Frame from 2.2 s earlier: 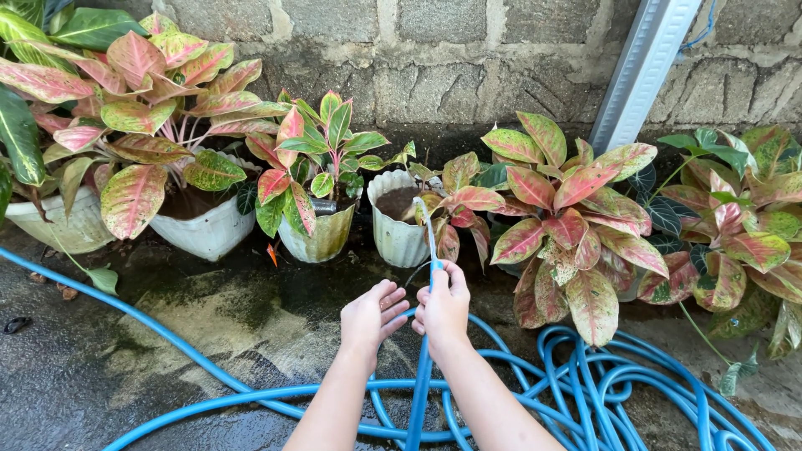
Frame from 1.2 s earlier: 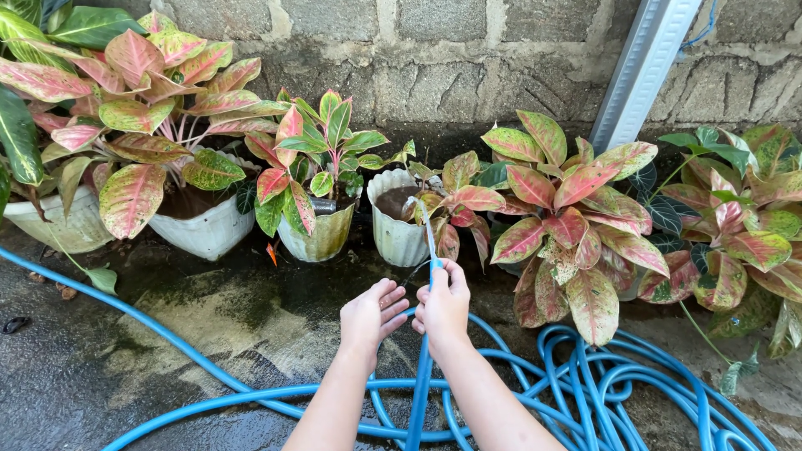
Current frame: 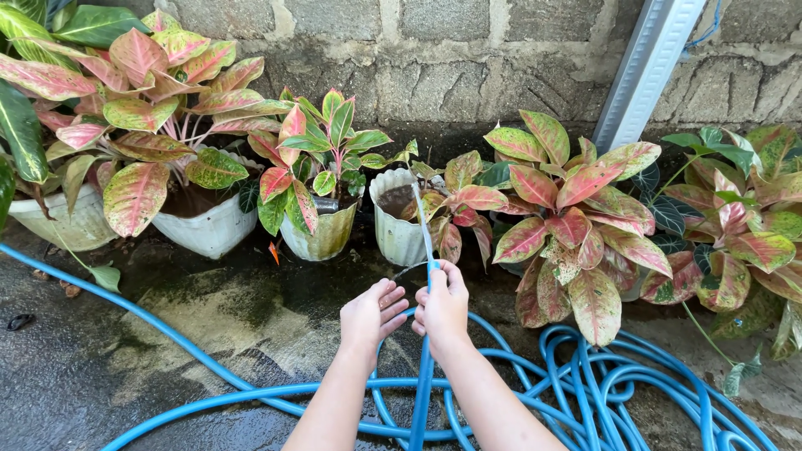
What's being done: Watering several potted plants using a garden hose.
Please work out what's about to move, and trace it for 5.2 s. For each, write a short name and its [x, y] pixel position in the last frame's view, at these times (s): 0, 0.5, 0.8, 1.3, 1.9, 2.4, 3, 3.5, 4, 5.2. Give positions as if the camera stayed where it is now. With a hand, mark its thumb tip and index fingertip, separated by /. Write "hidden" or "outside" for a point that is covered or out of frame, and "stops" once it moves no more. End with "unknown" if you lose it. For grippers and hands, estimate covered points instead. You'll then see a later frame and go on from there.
left hand: [385, 281]/[394, 284] [383, 281]/[392, 283] [384, 281]/[393, 283] [383, 281]/[393, 283] [381, 279]/[390, 281] [381, 281]/[390, 282] [381, 282]/[390, 283] [379, 285]/[387, 286] [380, 286]/[388, 287] [398, 302]/[392, 311]

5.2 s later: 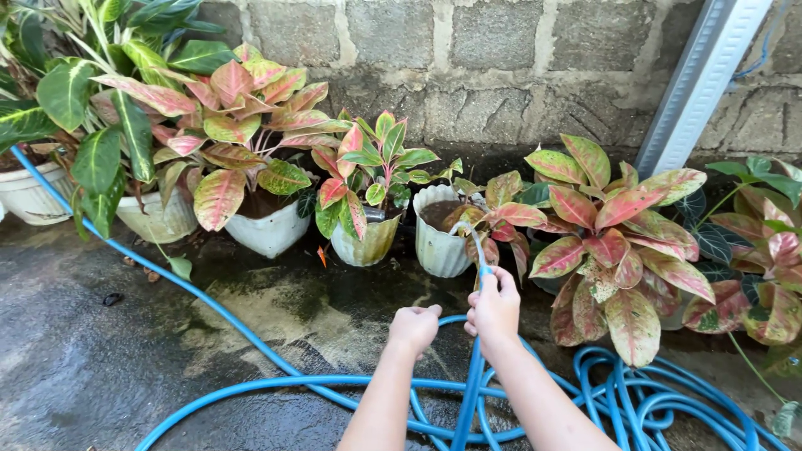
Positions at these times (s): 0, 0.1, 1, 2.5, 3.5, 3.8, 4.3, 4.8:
left hand: [438, 306]/[432, 315] [440, 307]/[434, 316] [456, 302]/[453, 309] [438, 297]/[440, 305] [437, 296]/[439, 298] [435, 296]/[438, 297] [446, 300]/[441, 297] [441, 303]/[442, 305]

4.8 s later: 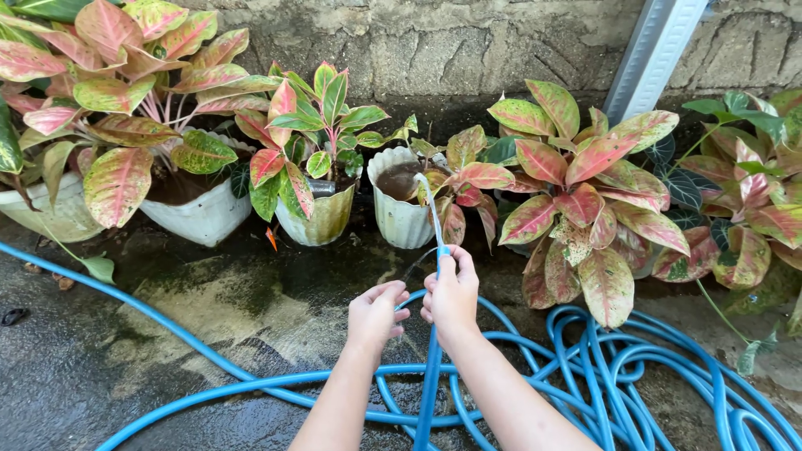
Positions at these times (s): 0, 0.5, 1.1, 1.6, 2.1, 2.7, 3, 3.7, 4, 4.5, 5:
blue garden hose: [434, 363] [431, 363] [432, 364] [434, 364] [434, 364] [438, 365] [441, 367] [447, 374] [447, 372] [445, 369] [439, 368]
left hand: [399, 285]/[401, 285] [396, 285]/[398, 286] [391, 277]/[400, 283] [377, 273]/[399, 285] [376, 274]/[398, 285] [375, 272]/[389, 281] [386, 267]/[401, 277] [386, 273]/[399, 287] [390, 279]/[403, 292] [386, 283]/[398, 294] [377, 282]/[388, 294]

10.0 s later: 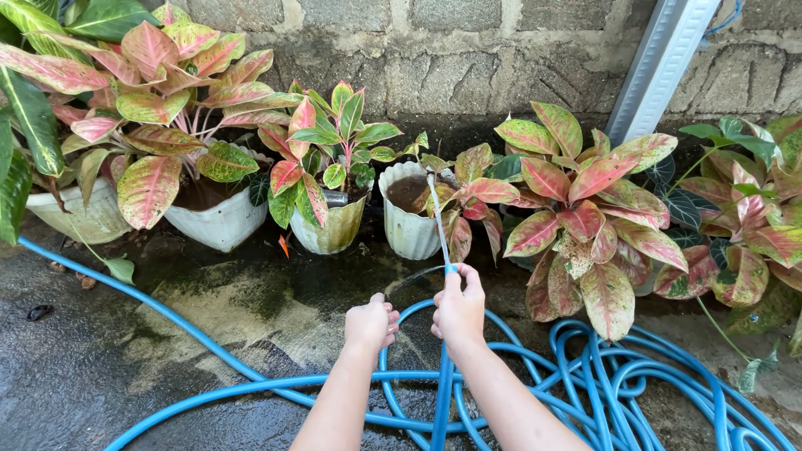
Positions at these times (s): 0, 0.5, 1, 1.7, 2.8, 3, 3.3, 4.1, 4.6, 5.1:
left hand: [382, 296]/[393, 309] [382, 296]/[394, 309] [381, 296]/[392, 310] [376, 292]/[392, 304] [381, 287]/[398, 295] stops

